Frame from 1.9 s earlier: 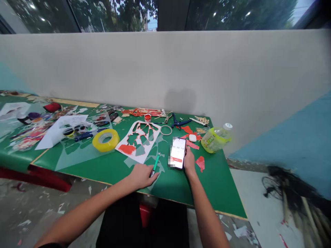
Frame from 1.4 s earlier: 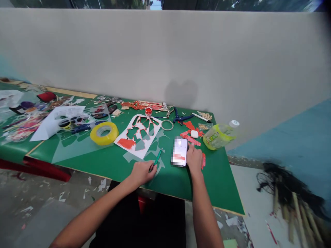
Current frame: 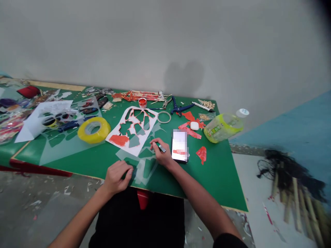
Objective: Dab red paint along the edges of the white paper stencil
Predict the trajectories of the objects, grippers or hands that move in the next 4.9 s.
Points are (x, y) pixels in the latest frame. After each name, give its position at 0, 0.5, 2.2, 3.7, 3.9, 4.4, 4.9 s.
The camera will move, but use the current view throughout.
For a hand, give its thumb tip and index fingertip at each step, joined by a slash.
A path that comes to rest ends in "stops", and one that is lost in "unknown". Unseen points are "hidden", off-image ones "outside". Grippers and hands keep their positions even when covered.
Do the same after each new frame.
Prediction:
green craft knife: (160, 147) (160, 144) hidden (150, 155) stops
left hand: (135, 174)/(133, 169) (144, 180)/(148, 166) (147, 174)/(142, 169) (119, 156)/(118, 155) (115, 147)/(113, 143) (110, 139)/(112, 137) (119, 137)/(118, 136)

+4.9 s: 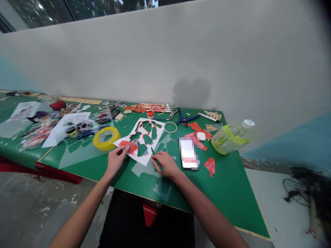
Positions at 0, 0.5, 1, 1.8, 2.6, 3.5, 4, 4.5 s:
green craft knife: (158, 163) (158, 157) (166, 152) (155, 168) (195, 177) (184, 195) (145, 168) hidden
white paper stencil with red paint: (143, 139) (140, 133) (139, 140) (138, 159) (140, 162) (128, 151) (106, 144) (143, 174)
translucent plastic stencil sheet: (157, 166) (157, 166) (157, 166) (157, 166) (157, 166) (157, 166) (139, 150) (142, 151)
small translucent plastic cutout: hidden hidden hidden hidden (176, 183) (192, 187) stops
left hand: (128, 145)/(127, 144) (124, 129)/(124, 127) (114, 130)/(111, 128) (126, 175)/(127, 173) (121, 169)/(122, 164) (111, 131)/(112, 125) (83, 126)/(83, 122) (107, 144)/(110, 144)
right hand: (150, 164)/(150, 158) (152, 159)/(153, 153) (156, 151)/(156, 147) (144, 168)/(147, 167) (183, 170)/(187, 172) (180, 190)/(179, 187) (137, 166)/(141, 157) unknown

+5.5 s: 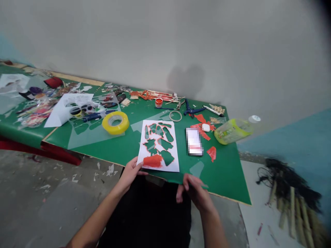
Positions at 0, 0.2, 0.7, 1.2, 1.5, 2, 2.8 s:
green craft knife: hidden (189, 195) (179, 174) (174, 167) (174, 169) (174, 167) (175, 163)
left hand: (145, 160)/(147, 157) (145, 158)/(146, 155) (148, 158)/(148, 156) (146, 152)/(145, 151) stops
right hand: (186, 177)/(181, 186) (178, 178)/(176, 181) (176, 172)/(174, 166) (168, 164)/(169, 159) (168, 165)/(168, 160) (169, 164)/(170, 158) (177, 165)/(172, 156)

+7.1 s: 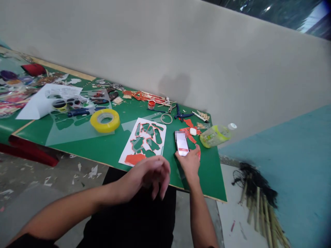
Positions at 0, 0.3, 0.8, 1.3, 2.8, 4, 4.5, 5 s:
black smartphone: (182, 143) (174, 144) (164, 126) (158, 122) (158, 126) (145, 118) (141, 121) (141, 121)
left hand: (164, 157)/(167, 166) (180, 144)/(180, 145) (162, 126)/(166, 125) (155, 123)/(159, 123) (156, 129)/(158, 125) (142, 112)/(143, 120) (136, 116)/(132, 118) (139, 125)/(138, 120)
right hand: (180, 150)/(194, 144) (182, 149)/(185, 147) (171, 178)/(174, 161) (236, 179)/(232, 166) (167, 121)/(161, 123) (165, 120)/(159, 124) (166, 120)/(160, 125) (164, 129)/(161, 133)

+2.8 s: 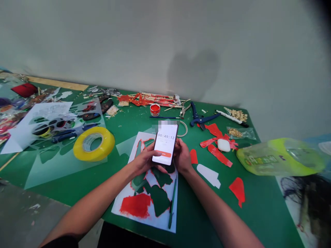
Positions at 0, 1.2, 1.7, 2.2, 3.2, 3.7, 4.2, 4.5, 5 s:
green craft knife: (173, 202) (173, 202) (173, 202) (173, 202) (175, 193) (173, 186) (179, 182) (179, 218) (178, 209)
black smartphone: (165, 143) (145, 135) (142, 136) stops
left hand: (162, 151)/(166, 142) (138, 129)/(142, 137) (134, 132)/(130, 134) (138, 146)/(136, 138) (229, 234)/(227, 230) (225, 223)/(221, 198) (136, 239)/(141, 215) (143, 233)/(146, 207) (133, 234)/(134, 208)
right hand: (178, 138)/(169, 139) (174, 137)/(166, 143) (175, 137)/(168, 143) (171, 168)/(167, 170) unknown

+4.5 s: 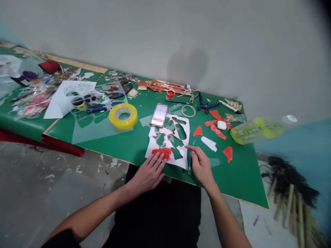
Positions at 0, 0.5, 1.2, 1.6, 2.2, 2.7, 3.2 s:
green craft knife: (190, 164) (194, 152) (171, 136) (166, 135) (161, 140) stops
left hand: (164, 175)/(166, 160) (158, 175)/(158, 160) (161, 174)/(158, 159) (160, 174)/(159, 161) (162, 176)/(160, 165) stops
right hand: (192, 152)/(184, 148) (182, 146)/(181, 147) (160, 134)/(156, 142) (157, 138)/(156, 141) (158, 137)/(161, 149) (156, 142)/(163, 148) (156, 142)/(161, 150)

